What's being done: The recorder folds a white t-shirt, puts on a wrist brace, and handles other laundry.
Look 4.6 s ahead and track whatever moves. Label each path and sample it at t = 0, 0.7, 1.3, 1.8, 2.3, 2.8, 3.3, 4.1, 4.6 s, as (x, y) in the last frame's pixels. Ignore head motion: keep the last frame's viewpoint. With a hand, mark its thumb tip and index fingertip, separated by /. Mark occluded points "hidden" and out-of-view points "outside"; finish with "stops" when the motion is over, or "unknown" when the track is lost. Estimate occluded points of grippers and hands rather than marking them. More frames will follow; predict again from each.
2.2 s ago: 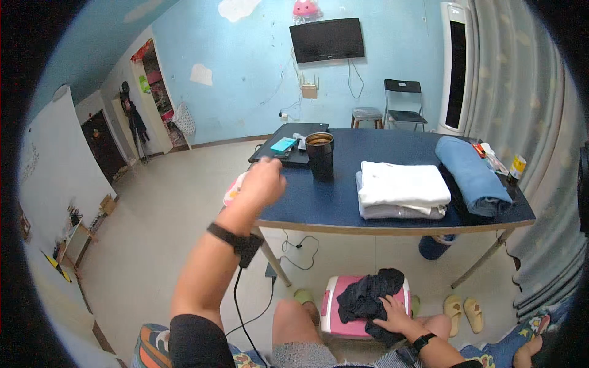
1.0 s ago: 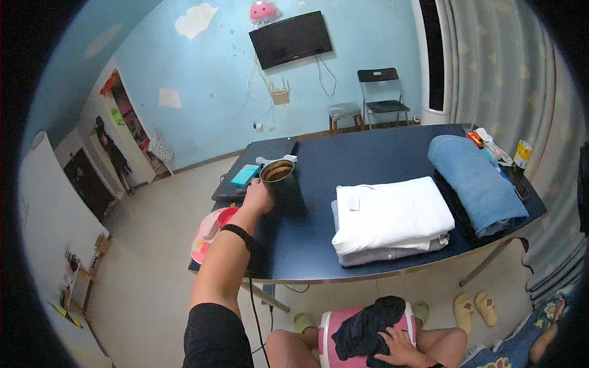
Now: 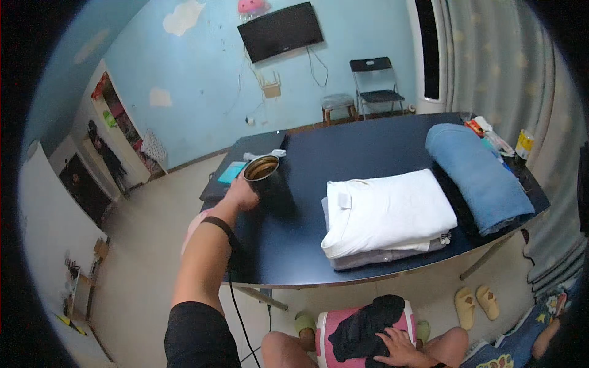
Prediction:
grey wrist brace: (275, 154) (275, 154) (258, 153) (192, 148) (276, 359) outside outside outside outside
left hand: (256, 188)/(259, 172) (250, 188)/(253, 170) (254, 183)/(256, 163) (189, 181)/(181, 156) outside outside outside outside outside

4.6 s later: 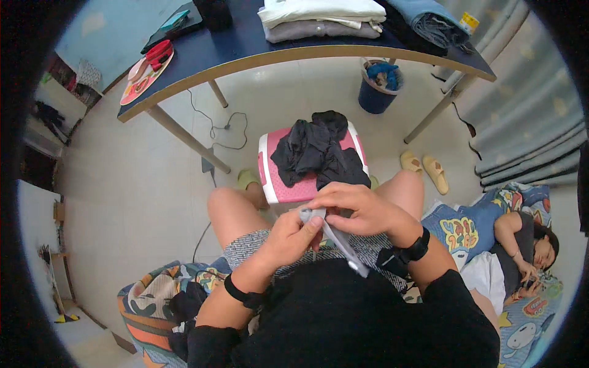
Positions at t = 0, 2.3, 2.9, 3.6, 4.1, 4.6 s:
grey wrist brace: (335, 238) (363, 203) (378, 201) (383, 208) (375, 209) (376, 203)
left hand: (319, 215)/(325, 220) (331, 231)/(340, 230) (339, 231)/(337, 239) (358, 226)/(359, 219) (354, 225)/(357, 224) (335, 223)/(334, 216)
right hand: (332, 221)/(312, 206) (355, 140)/(333, 155) (370, 148)/(355, 149) (358, 149)/(349, 154) (359, 146)/(342, 160) (360, 135)/(338, 150)

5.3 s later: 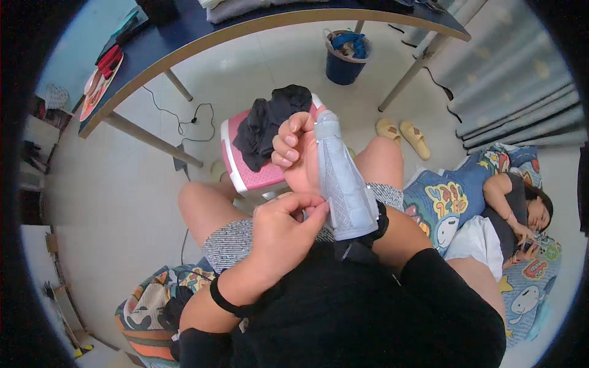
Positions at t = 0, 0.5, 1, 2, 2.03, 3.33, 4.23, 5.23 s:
grey wrist brace: (344, 184) (356, 180) (344, 181) (357, 180) (358, 180) (316, 249) (318, 245) (315, 243)
left hand: (323, 208)/(319, 202) (221, 181)/(216, 180) (309, 207)/(308, 197) (250, 184)/(245, 176) (226, 181)/(219, 170) (241, 218)/(245, 212) (243, 212)/(244, 205) (250, 208)/(255, 203)
right hand: (324, 104)/(297, 129) (327, 108)/(309, 128) (318, 98)/(286, 124) (336, 99)/(311, 119) (336, 99)/(310, 120) (260, 219)/(255, 206) (279, 207)/(276, 200) (276, 206)/(272, 198)

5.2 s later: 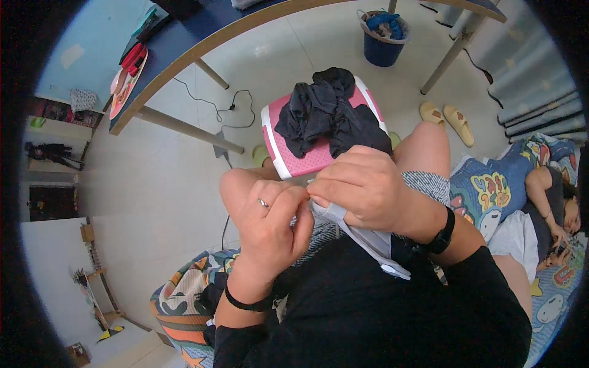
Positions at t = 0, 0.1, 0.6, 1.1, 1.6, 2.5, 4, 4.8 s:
grey wrist brace: (364, 239) (365, 240) (366, 249) (365, 248) (364, 250) (379, 240) (356, 210) (353, 270)
left hand: (296, 200)/(303, 196) (297, 200)/(304, 196) (286, 205)/(295, 204) (294, 209)/(300, 204) (300, 208)/(305, 202) (304, 216)/(301, 205) (355, 213)/(364, 204) (354, 228)/(370, 215)
right hand: (324, 198)/(321, 190) (325, 200)/(322, 190) (327, 211)/(326, 205) (321, 208)/(315, 199) (325, 210)/(323, 201) (320, 215)/(317, 202) (332, 136)/(295, 198) (328, 266)/(299, 300)

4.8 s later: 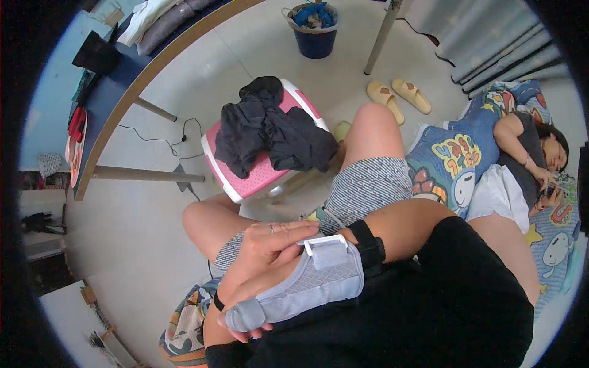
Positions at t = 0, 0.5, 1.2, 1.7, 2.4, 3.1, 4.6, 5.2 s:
grey wrist brace: (308, 283) (308, 283) (298, 279) (302, 276) (301, 246) (306, 251) (307, 252) (311, 273)
left hand: (301, 241)/(314, 225) (305, 243)/(319, 231) (300, 246)/(312, 232) (289, 249)/(305, 248) (284, 232)/(294, 225) (299, 260)/(303, 253) (291, 241)/(299, 233) (305, 244)/(306, 243)
right hand: (279, 286)/(267, 320) (288, 325)/(278, 351) (287, 357)/outside (272, 292)/(263, 314) (252, 275)/(254, 299) (241, 288)/(264, 313) (241, 306)/(259, 321) (227, 326)/(249, 333)

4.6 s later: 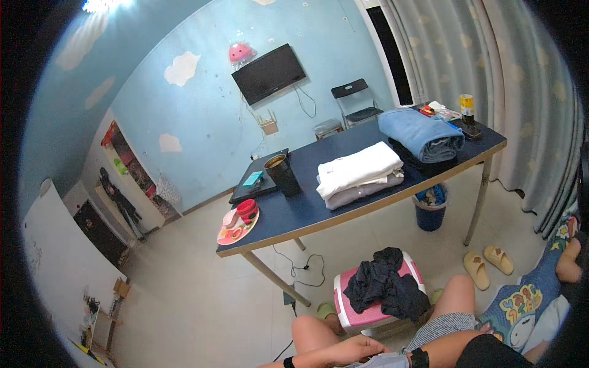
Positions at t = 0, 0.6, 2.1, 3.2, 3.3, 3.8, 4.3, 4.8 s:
grey wrist brace: (387, 362) outside (386, 301) (382, 320) (382, 324) (382, 357) (402, 325) (416, 289)
left hand: (379, 353)/(385, 351) (386, 359)/(386, 360) (390, 330)/(380, 325) (345, 311)/(343, 312) (331, 304)/(331, 305) (391, 336)/(390, 331) (392, 307)/(394, 308) (399, 307)/(401, 303)
right hand: outside outside (357, 272)/(356, 280) (350, 304)/(346, 314) (343, 313)/(342, 322) outside (378, 305)/(354, 294) (403, 238)/(384, 247)

